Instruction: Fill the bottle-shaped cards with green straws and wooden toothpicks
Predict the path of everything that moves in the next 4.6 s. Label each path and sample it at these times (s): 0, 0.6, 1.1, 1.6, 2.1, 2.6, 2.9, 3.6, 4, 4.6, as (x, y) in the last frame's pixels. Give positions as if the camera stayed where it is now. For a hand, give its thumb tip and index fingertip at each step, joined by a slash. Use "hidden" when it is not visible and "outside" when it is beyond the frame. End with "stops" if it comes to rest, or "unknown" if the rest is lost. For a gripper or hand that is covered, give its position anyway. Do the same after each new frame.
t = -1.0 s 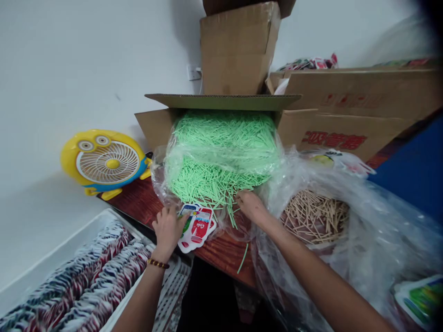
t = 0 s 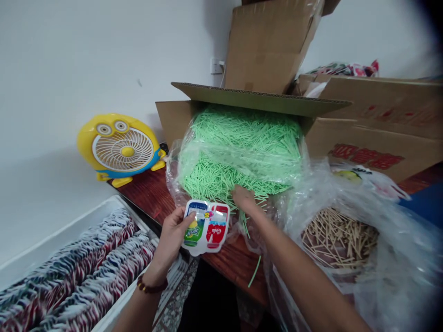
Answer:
bottle-shaped Sprite and Cola card pouch: (206, 227) (237, 275) (248, 309) (274, 302) (265, 297) (248, 297) (250, 308) (257, 317) (258, 322) (256, 324)
small bunch of green straws: hidden (258, 212) (266, 220) (268, 226) (263, 221) (262, 228) (264, 243) (273, 259) (272, 262) (270, 265)
left hand: (197, 215)/(196, 214) (228, 249)/(230, 248) (242, 268)/(239, 269) (264, 267)/(261, 269) (257, 268)/(255, 268) (243, 262)/(238, 268) (244, 267)/(239, 273) (251, 276)/(246, 288) (253, 281)/(248, 294) (251, 284)/(247, 296)
right hand: (230, 193)/(233, 194) (253, 217)/(252, 216) (260, 221)/(257, 222) (263, 227)/(260, 226) (258, 221)/(257, 220) (257, 229)/(251, 228) (260, 244)/(252, 243) (267, 260)/(258, 258) (267, 263)/(257, 261) (266, 268)/(255, 264)

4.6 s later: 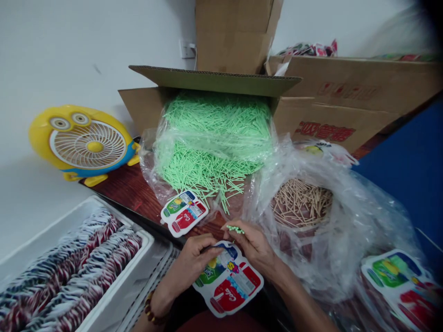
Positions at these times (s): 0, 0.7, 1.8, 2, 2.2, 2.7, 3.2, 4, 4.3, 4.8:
bottle-shaped Sprite and Cola card pouch: (227, 279) (230, 285) (242, 262) (240, 262) (242, 241) (256, 235) (260, 245) (272, 241) (272, 245) (277, 239)
small bunch of green straws: (235, 230) (248, 221) (235, 227) (232, 234) (233, 231) hidden hidden hidden hidden hidden
left hand: (222, 249)/(220, 259) (221, 246)/(216, 261) (232, 230)/(234, 230) (233, 226)/(235, 229) (234, 220)/(237, 223) (251, 228)/(250, 219) (266, 235)/(263, 233) (273, 236)/(269, 240) (274, 238)/(268, 245) (279, 234)/(269, 240)
right hand: (232, 232)/(223, 231) (247, 216)/(246, 214) (246, 227)/(239, 200) (243, 235)/(234, 209) (253, 229)/(247, 224) (261, 219)/(264, 227) (268, 227)/(273, 235) (279, 226)/(281, 237) (309, 202)/(306, 208) (344, 225)/(337, 225)

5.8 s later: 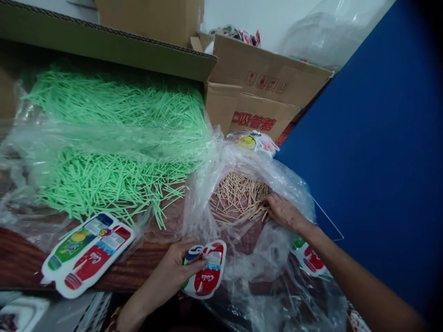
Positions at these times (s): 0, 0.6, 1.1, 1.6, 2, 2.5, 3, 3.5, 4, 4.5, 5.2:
bottle-shaped Sprite and Cola card pouch: (204, 268) (202, 269) (200, 269) (200, 270) (199, 273) (199, 274) (207, 275) (205, 271) (204, 265) (201, 252) (210, 238)
small bunch of wooden toothpicks: hidden hidden (259, 192) (236, 206) (235, 206) (238, 208) (237, 223) (231, 233) (223, 241) (212, 251) hidden
left hand: (209, 259)/(205, 264) (208, 262)/(208, 264) (203, 265)/(200, 268) (204, 268)/(199, 272) (205, 273)/(204, 273) (208, 277)/(206, 277) (216, 281)/(214, 273) (213, 278)/(214, 269) (211, 271)/(210, 263) (208, 260)/(207, 255) (213, 251)/(200, 253)
right hand: (270, 208)/(264, 203) (269, 197)/(266, 198) (257, 193)/(257, 197) (233, 207)/(231, 206) (230, 207)/(227, 211) (236, 203)/(236, 201) (238, 217)/(235, 211) (231, 232)/(228, 225) (227, 236)/(223, 215) (216, 253)/(212, 236) (226, 256)/(223, 243)

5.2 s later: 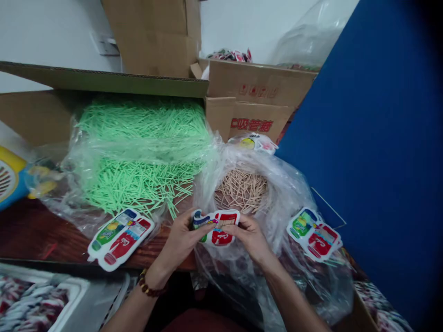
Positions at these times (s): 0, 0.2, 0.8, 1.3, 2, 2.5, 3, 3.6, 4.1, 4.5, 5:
bottle-shaped Sprite and Cola card pouch: (216, 228) (237, 224) (270, 228) (307, 233) stops
bottle-shaped Sprite and Cola card pouch: (120, 238) (120, 238) (120, 238) (120, 238) (100, 231) (92, 232) (87, 224) (99, 231) (126, 260) (153, 270) (160, 273)
small bunch of green straws: hidden hidden hidden hidden hidden hidden (166, 177) (175, 194) (175, 195) (178, 199) (179, 214)
left hand: (214, 226)/(205, 229) (214, 228)/(213, 219) (156, 224)/(158, 220) (120, 222)/(114, 219) (105, 216)/(100, 224) (96, 218)/(95, 220) (95, 214)/(98, 214) (102, 222)/(106, 217) (128, 240)/(129, 242) (156, 238)/(157, 247) (162, 239)/(163, 247)
right hand: (224, 228)/(222, 220) (261, 229)/(256, 227) unknown

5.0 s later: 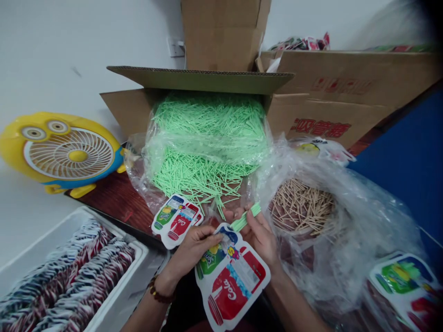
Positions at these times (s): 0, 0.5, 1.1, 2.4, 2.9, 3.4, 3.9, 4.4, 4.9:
bottle-shaped Sprite and Cola card pouch: (231, 276) (234, 271) (236, 254) (243, 242) (244, 244) (247, 250) (253, 255) (261, 261) (260, 261)
small bunch of green straws: (245, 218) (244, 220) (227, 234) (234, 231) (236, 232) (241, 234) hidden hidden hidden
left hand: (224, 237)/(223, 245) (226, 236)/(226, 242) (226, 228)/(228, 230) (239, 239)/(240, 234) (243, 242)/(242, 234) (256, 242)/(247, 234) (260, 244)/(257, 248) (271, 249)/(264, 255) (271, 253)/(265, 258)
right hand: (248, 212)/(248, 209) (242, 218)/(242, 215) (238, 238)/(229, 209) (250, 230)/(251, 234) (251, 229)/(252, 233) (257, 231)/(259, 236) (266, 235)/(268, 242) (317, 210)/(315, 215) (354, 234)/(341, 224)

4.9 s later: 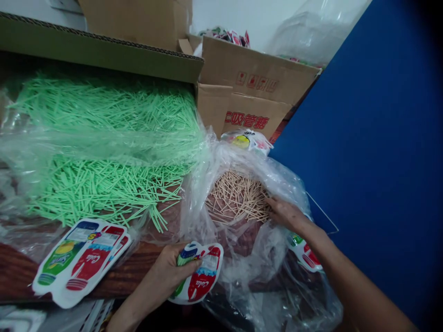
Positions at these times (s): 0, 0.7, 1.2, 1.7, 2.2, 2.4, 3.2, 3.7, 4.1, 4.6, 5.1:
bottle-shaped Sprite and Cola card pouch: (196, 272) (192, 280) (191, 283) (187, 283) (188, 288) (189, 288) (191, 293) (186, 287) (181, 277) (185, 270) (195, 263)
small bunch of green straws: hidden hidden hidden hidden hidden hidden (178, 269) (173, 265) (170, 258) (168, 257) (177, 251)
small bunch of wooden toothpicks: hidden hidden (249, 197) (233, 204) (232, 210) (229, 214) (221, 236) (211, 246) (197, 263) (201, 254) (210, 247)
left hand: (203, 262)/(199, 269) (200, 267)/(198, 272) (199, 270)/(196, 275) (194, 269)/(191, 271) (195, 274)/(191, 277) (196, 274)/(192, 278) (198, 279)/(198, 272) (196, 275)/(196, 265) (190, 262)/(189, 256) (190, 261)/(186, 254) (197, 256)/(193, 253)
right hand: (273, 211)/(265, 204) (265, 205)/(261, 207) (245, 195)/(242, 205) (232, 204)/(226, 206) (228, 211)/(224, 213) (224, 216)/(222, 215) (222, 230)/(218, 229) (205, 250)/(202, 235) (201, 259)/(190, 237) (196, 271)/(194, 250) (206, 263)/(205, 243)

